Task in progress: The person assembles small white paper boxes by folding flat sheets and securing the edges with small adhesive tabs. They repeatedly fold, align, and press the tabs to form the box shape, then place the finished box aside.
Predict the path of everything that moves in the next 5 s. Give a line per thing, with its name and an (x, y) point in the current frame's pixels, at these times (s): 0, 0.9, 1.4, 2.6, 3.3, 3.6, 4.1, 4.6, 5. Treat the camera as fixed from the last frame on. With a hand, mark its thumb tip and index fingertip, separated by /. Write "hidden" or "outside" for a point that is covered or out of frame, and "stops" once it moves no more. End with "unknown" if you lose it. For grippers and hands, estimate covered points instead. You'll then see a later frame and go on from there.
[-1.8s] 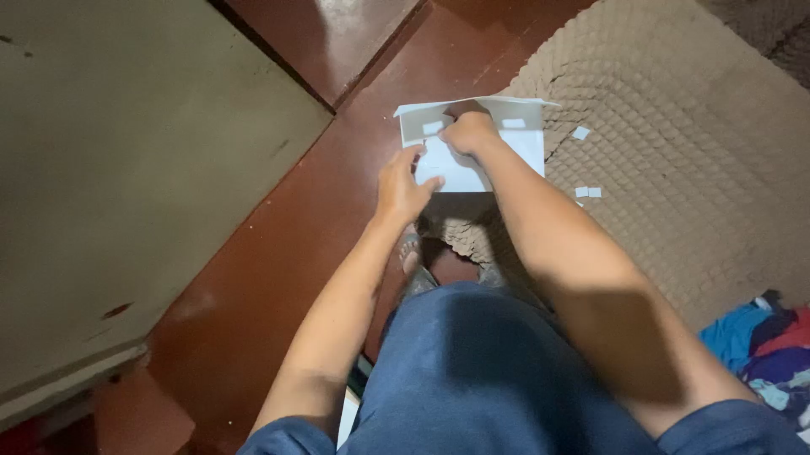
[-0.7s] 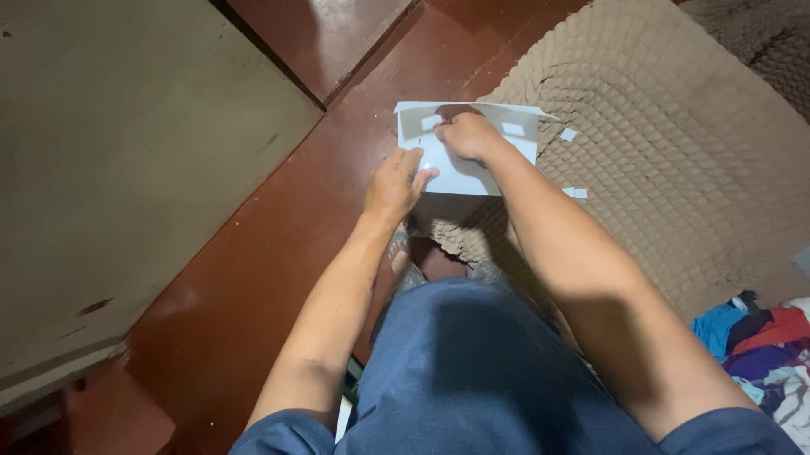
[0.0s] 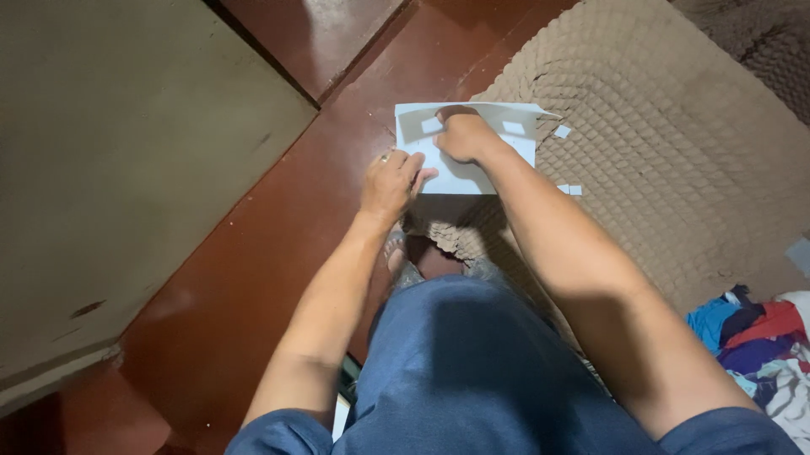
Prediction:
left hand: (433, 171)/(418, 160) (423, 156)/(416, 151) (421, 162)/(415, 155) (421, 154)/(412, 141) (419, 146)/(410, 145) (420, 147)/(406, 141) (421, 156)/(420, 138) (427, 145)/(423, 141) (425, 146)/(421, 143)
right hand: (436, 138)/(441, 116) (437, 146)/(446, 144) (446, 130)/(448, 118) (456, 123)/(460, 75) (440, 156)/(444, 158) (435, 156)/(440, 153) (435, 146)/(439, 146) (545, 157)/(543, 141) (511, 170)/(537, 129)

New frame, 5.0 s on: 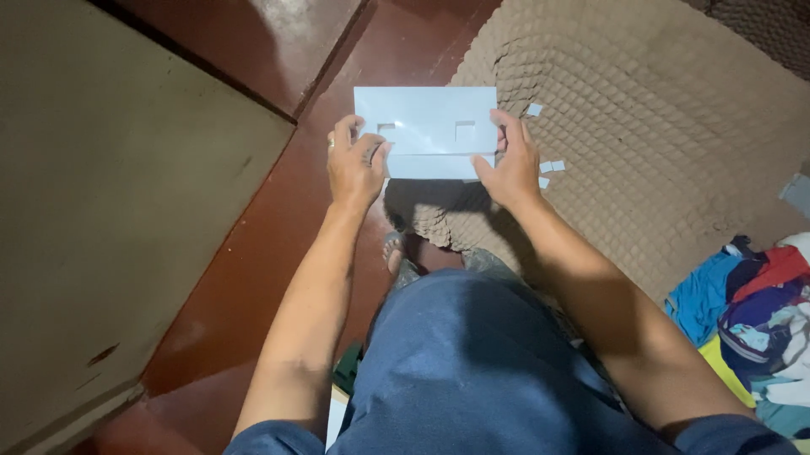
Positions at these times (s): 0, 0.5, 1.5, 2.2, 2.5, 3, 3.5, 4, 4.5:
white folded box with two square slots: (425, 133) (423, 127) (422, 129) (417, 137) (424, 123) (368, 60) (299, 35) (293, 123) (266, 112)
left hand: (388, 148)/(384, 145) (387, 148)/(380, 145) (458, 136)/(458, 124) (448, 158)/(449, 152) (378, 140)/(364, 122) (309, 131)/(272, 100) (174, 116)/(202, 110) (152, 174)/(170, 152) (130, 106)/(156, 95)
right hand: (477, 158)/(494, 113) (476, 139)/(492, 112) (473, 138)/(477, 130) (473, 141)/(498, 112) (476, 130)/(488, 113) (406, 103)/(425, 46) (339, 23)/(338, 37) (238, 4)/(240, 4) (212, 18)/(228, 10)

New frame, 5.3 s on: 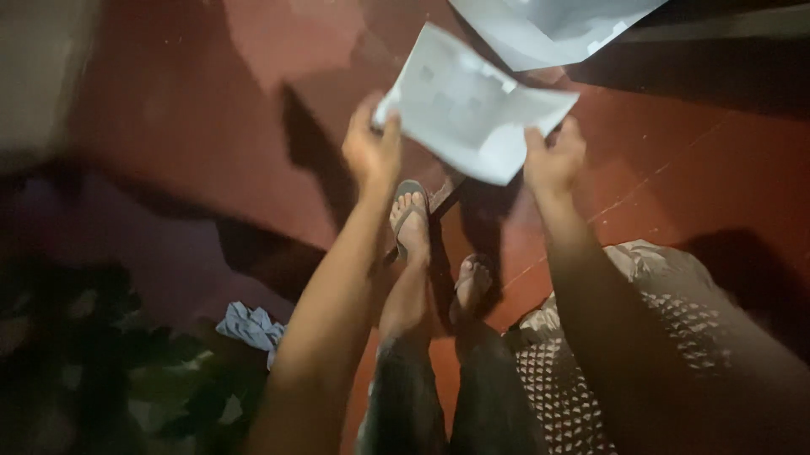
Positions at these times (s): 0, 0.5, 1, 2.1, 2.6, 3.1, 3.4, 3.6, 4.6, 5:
left hand: (387, 114)/(380, 98) (598, 129)/(578, 64) (712, 258)/(720, 216) (745, 346)/(735, 318) (777, 344)/(742, 309) outside outside outside outside unknown
right hand: (528, 130)/(543, 118) (667, 153)/(700, 154) outside (785, 362)/outside outside outside outside outside outside outside

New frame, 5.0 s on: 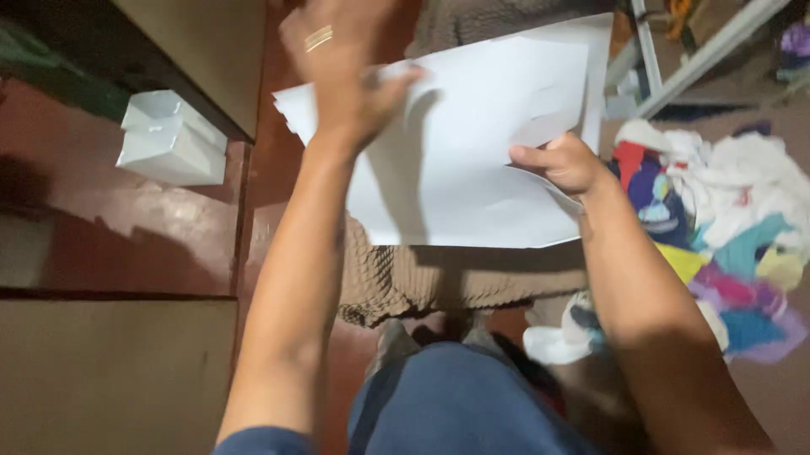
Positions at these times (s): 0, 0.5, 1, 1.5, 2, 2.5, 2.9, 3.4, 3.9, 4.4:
white foldable box sheet with tabs: (458, 139) (431, 115) (447, 128) (442, 142) (431, 209) (432, 218) (452, 225) (434, 203) (442, 197) (442, 197)
left hand: (418, 79)/(389, 14) (338, 156)/(307, 151) (344, 153)/(324, 149) (415, 154)/(400, 88) (443, 156)/(439, 84) (437, 153)/(428, 148) (437, 134)/(428, 133) (414, 116)/(405, 116) (391, 99)/(375, 96) (418, 131)/(410, 135)
right hand: (513, 155)/(506, 153) (528, 88)/(502, 80) (550, 99)/(523, 99) (463, 162)/(489, 100) (433, 171)/(437, 147) (440, 162)/(439, 159) (451, 146)/(454, 151) (453, 154)/(457, 150) (455, 141)/(464, 150) (451, 144)/(460, 147)

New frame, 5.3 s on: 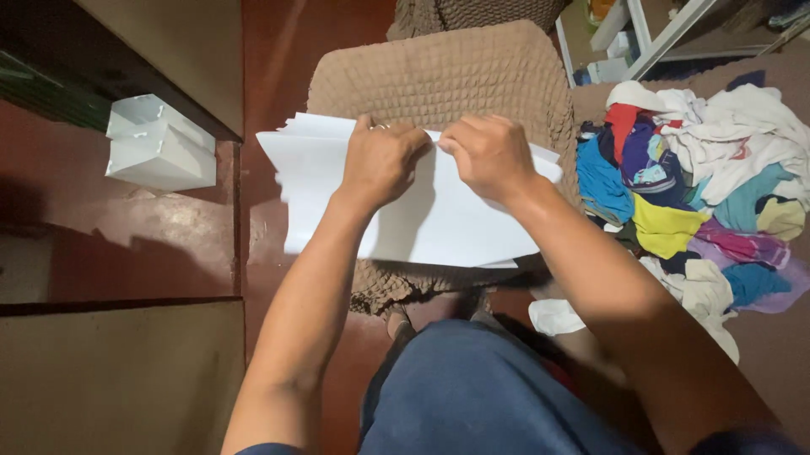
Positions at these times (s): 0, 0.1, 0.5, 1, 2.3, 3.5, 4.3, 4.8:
white foldable box sheet with tabs: (411, 192) (407, 194) (406, 189) (407, 198) (438, 198) (461, 183) (466, 162) (494, 173)
left hand: (420, 148)/(419, 151) (414, 149)/(418, 150) (423, 147)/(429, 151) (445, 146)/(440, 147) (441, 166)/(443, 164) (430, 147)/(427, 141) (424, 182)/(368, 80) (442, 160)/(409, 86)
right hand: (443, 140)/(451, 142) (452, 143)/(453, 128) (464, 147)/(465, 136) (480, 143)/(484, 137) (482, 147)/(489, 111) (453, 142)/(454, 143) (535, 104)/(530, 102) (561, 103)/(557, 98)

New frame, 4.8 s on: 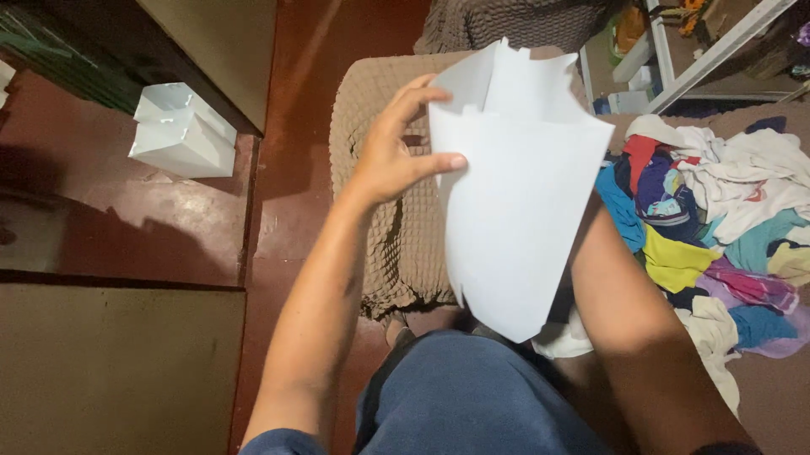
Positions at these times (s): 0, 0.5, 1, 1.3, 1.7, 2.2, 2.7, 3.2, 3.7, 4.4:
white foldable box sheet with tabs: (513, 183) (466, 179) (439, 175) (441, 184) (456, 199) (463, 211) (460, 201) (463, 207) (462, 196) (476, 189)
left hand: (468, 162)/(443, 88) (471, 150)/(444, 141) (492, 182)/(465, 109) (492, 153)/(478, 121) (491, 157)/(483, 142) (477, 146)/(477, 145) (471, 152)/(468, 151) (467, 158)/(471, 149) (459, 159)/(462, 145) (452, 163)/(450, 157)
right hand: (584, 123)/(581, 118) (528, 124)/(539, 73) (503, 137)/(504, 126) (503, 132)/(509, 120) (489, 138)/(498, 131) (488, 132)/(495, 129) (490, 127)/(502, 121) (498, 134)/(511, 127) (494, 138)/(497, 140) (489, 142)/(498, 141)

